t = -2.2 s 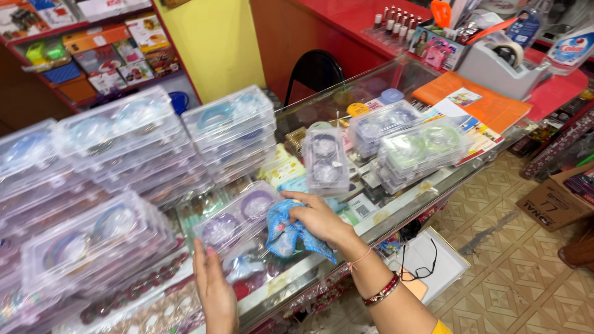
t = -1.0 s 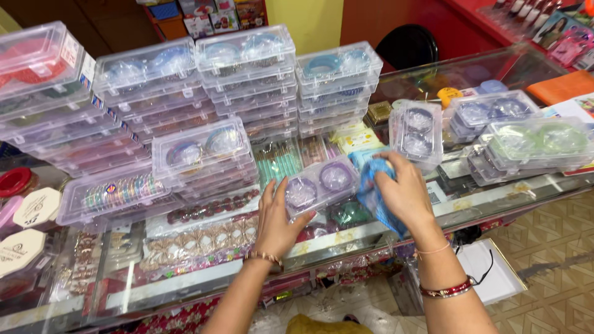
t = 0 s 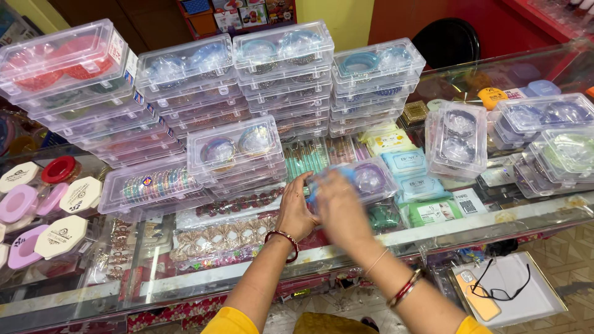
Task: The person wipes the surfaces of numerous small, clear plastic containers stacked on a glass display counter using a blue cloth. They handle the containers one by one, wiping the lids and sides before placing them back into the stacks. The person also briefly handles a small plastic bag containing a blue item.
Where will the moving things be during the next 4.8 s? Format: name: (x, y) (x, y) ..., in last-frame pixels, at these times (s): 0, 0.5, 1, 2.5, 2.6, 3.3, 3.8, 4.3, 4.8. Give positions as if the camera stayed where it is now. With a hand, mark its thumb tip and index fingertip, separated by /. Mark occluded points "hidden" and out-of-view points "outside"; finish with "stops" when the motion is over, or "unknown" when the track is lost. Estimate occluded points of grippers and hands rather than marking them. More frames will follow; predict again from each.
blue cloth: (332, 179) (317, 183) (319, 179) (360, 159) (327, 175) (339, 171) (339, 161) (332, 154) (312, 169)
clear box of purple bangles: (355, 184) (351, 179) (350, 178) (340, 183) (353, 177) (336, 183) (328, 181) (332, 175) (343, 167)
left hand: (332, 214)/(310, 173) (318, 202)/(308, 168) (315, 198)/(305, 169) (336, 214)/(308, 172) (330, 214)/(309, 171) (330, 212)/(308, 168) (330, 199)/(302, 165) (331, 205)/(302, 164) (318, 200)/(301, 163)
right hand: (322, 197)/(320, 179) (314, 200)/(308, 185) (316, 200)/(311, 178) (356, 171)/(355, 155) (328, 191)/(324, 171) (337, 180)/(336, 158) (335, 175)/(343, 148) (336, 167)/(333, 145) (322, 180)/(312, 165)

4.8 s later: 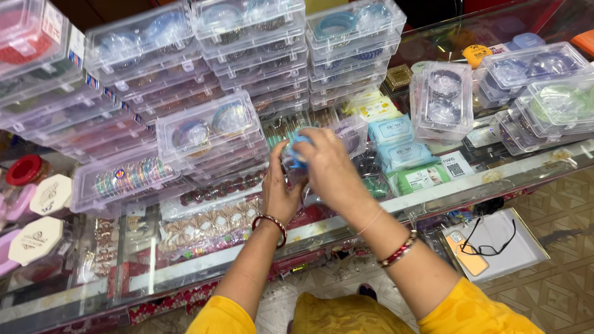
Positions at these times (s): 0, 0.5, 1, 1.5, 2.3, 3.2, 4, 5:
blue cloth: (296, 148) (388, 108) (302, 125) (306, 120) (366, 126) (313, 142) (353, 123) (347, 126)
clear box of purple bangles: (329, 144) (324, 151) (333, 143) (334, 141) (330, 154) (339, 154) (324, 163) (321, 163)
left hand: (307, 180)/(285, 143) (314, 176)/(286, 140) (307, 180)/(283, 144) (309, 177)/(285, 143) (313, 169)/(303, 151) (320, 192)/(282, 140) (324, 191)/(280, 139) (319, 181)/(289, 139)
right hand: (307, 159)/(296, 144) (397, 96)/(419, 83) (308, 158)/(287, 147) (316, 150)/(297, 146) (374, 147)/(360, 142) (304, 168)/(301, 151) (331, 143)/(338, 121) (347, 149)/(345, 120)

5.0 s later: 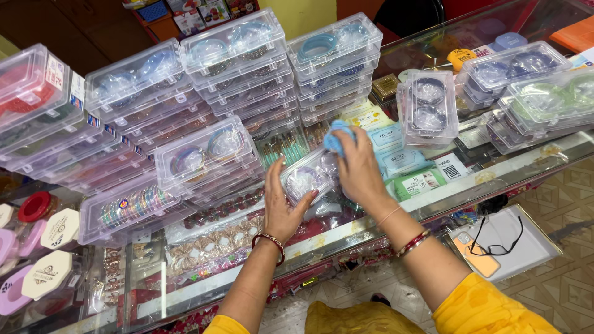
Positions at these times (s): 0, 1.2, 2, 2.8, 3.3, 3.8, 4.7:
blue cloth: (337, 137) (365, 181) (354, 183) (449, 156) (451, 156) (405, 176) (350, 156)
clear box of purple bangles: (316, 175) (325, 155) (300, 143) (295, 144) stops
clear box of dark bangles: (429, 104) (429, 104) (429, 104) (428, 105) (419, 116) (346, 188) (329, 188)
left hand: (316, 193)/(282, 155) (306, 188)/(297, 155) (317, 186)/(300, 158) (426, 140)/(406, 110) (406, 139)/(401, 124) (344, 209)/(306, 155) (330, 227)/(288, 174)
right hand: (339, 159)/(334, 132) (356, 159)/(363, 131) (337, 160)/(330, 127) (461, 145)/(477, 113) (448, 134)/(467, 112) (387, 173)/(377, 141) (339, 172)/(349, 152)

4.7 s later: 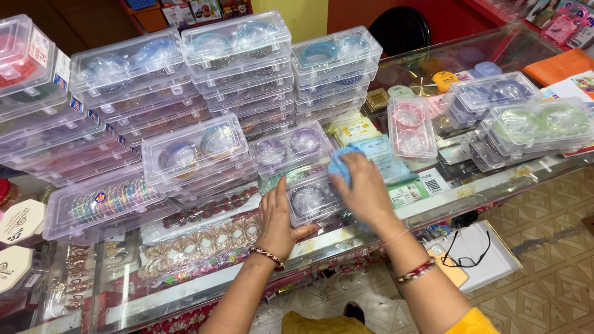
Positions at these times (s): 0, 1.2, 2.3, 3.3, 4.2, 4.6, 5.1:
blue cloth: (344, 162) (370, 158) (382, 171) (346, 164) (429, 183) (443, 170) (394, 156)
clear box of dark bangles: (320, 193) (330, 186) (329, 157) (294, 135) (289, 140) stops
clear box of pink bangles: (411, 129) (411, 129) (411, 129) (411, 129) (410, 145) (407, 146) (402, 155)
left hand: (320, 231)/(281, 176) (325, 221)/(296, 178) (328, 191)/(292, 152) (285, 158)/(272, 137) (391, 169)/(384, 147) (400, 183)/(377, 139) (374, 200)/(362, 152)
right hand: (333, 177)/(344, 159) (372, 158)/(370, 142) (400, 135)/(380, 135) (328, 141)/(331, 129) (425, 168)/(430, 159) (445, 152)/(439, 142) (388, 180)/(386, 155)

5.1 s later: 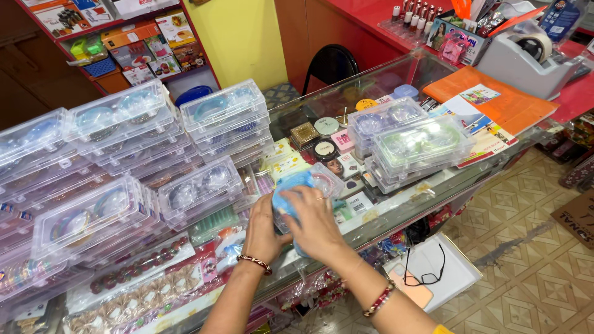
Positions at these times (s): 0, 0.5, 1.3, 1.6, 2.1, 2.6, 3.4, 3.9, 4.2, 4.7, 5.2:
blue cloth: (291, 193) (321, 186) (276, 202) (310, 193) (322, 190) (321, 183) (299, 202) (302, 212) (313, 219) (274, 219) (275, 215)
clear box of pink bangles: (316, 188) (295, 209) (302, 202) (290, 213) (295, 215) (294, 209) (290, 213) (289, 216) (297, 211) (302, 198) (302, 196)
left hand: (293, 236)/(273, 191) (292, 242)/(263, 204) (280, 240)/(257, 208) (292, 247)/(259, 209) (303, 234)/(253, 219) (301, 232)/(278, 211) (299, 229)/(279, 210) (294, 230)/(282, 209) (302, 236)/(290, 214) (297, 234)/(245, 199) (300, 234)/(246, 197)
right hand: (287, 217)/(285, 193) (300, 199)/(300, 180) (262, 234)/(259, 208) (302, 190)/(307, 174) (317, 176)/(322, 168) (313, 176)/(328, 158) (297, 190)/(291, 179) (302, 196)/(300, 184) (309, 201)/(306, 189) (277, 228)/(266, 211) (277, 224)/(270, 206)

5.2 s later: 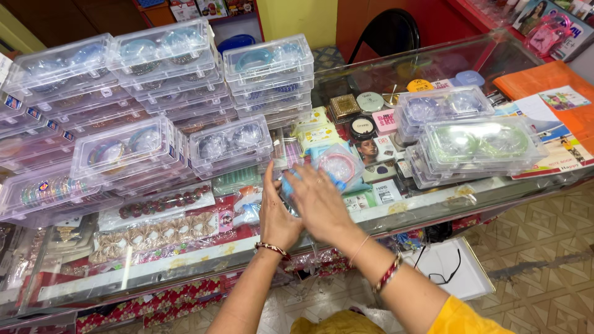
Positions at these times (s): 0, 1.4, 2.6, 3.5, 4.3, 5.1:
blue cloth: (293, 185) (282, 198) (375, 164) stops
clear box of pink bangles: (326, 172) (318, 183) (281, 177) (227, 137) (221, 135) (221, 132)
left hand: (316, 210)/(267, 160) (306, 214)/(246, 175) (252, 189)/(224, 182) (200, 171)/(188, 157) (200, 168)/(186, 161) (290, 145)/(275, 129)
right hand: (293, 195)/(290, 174) (291, 212)/(289, 210) (306, 185)/(307, 118) (260, 137)/(262, 122) (252, 138)/(256, 119) (321, 124)/(329, 94)

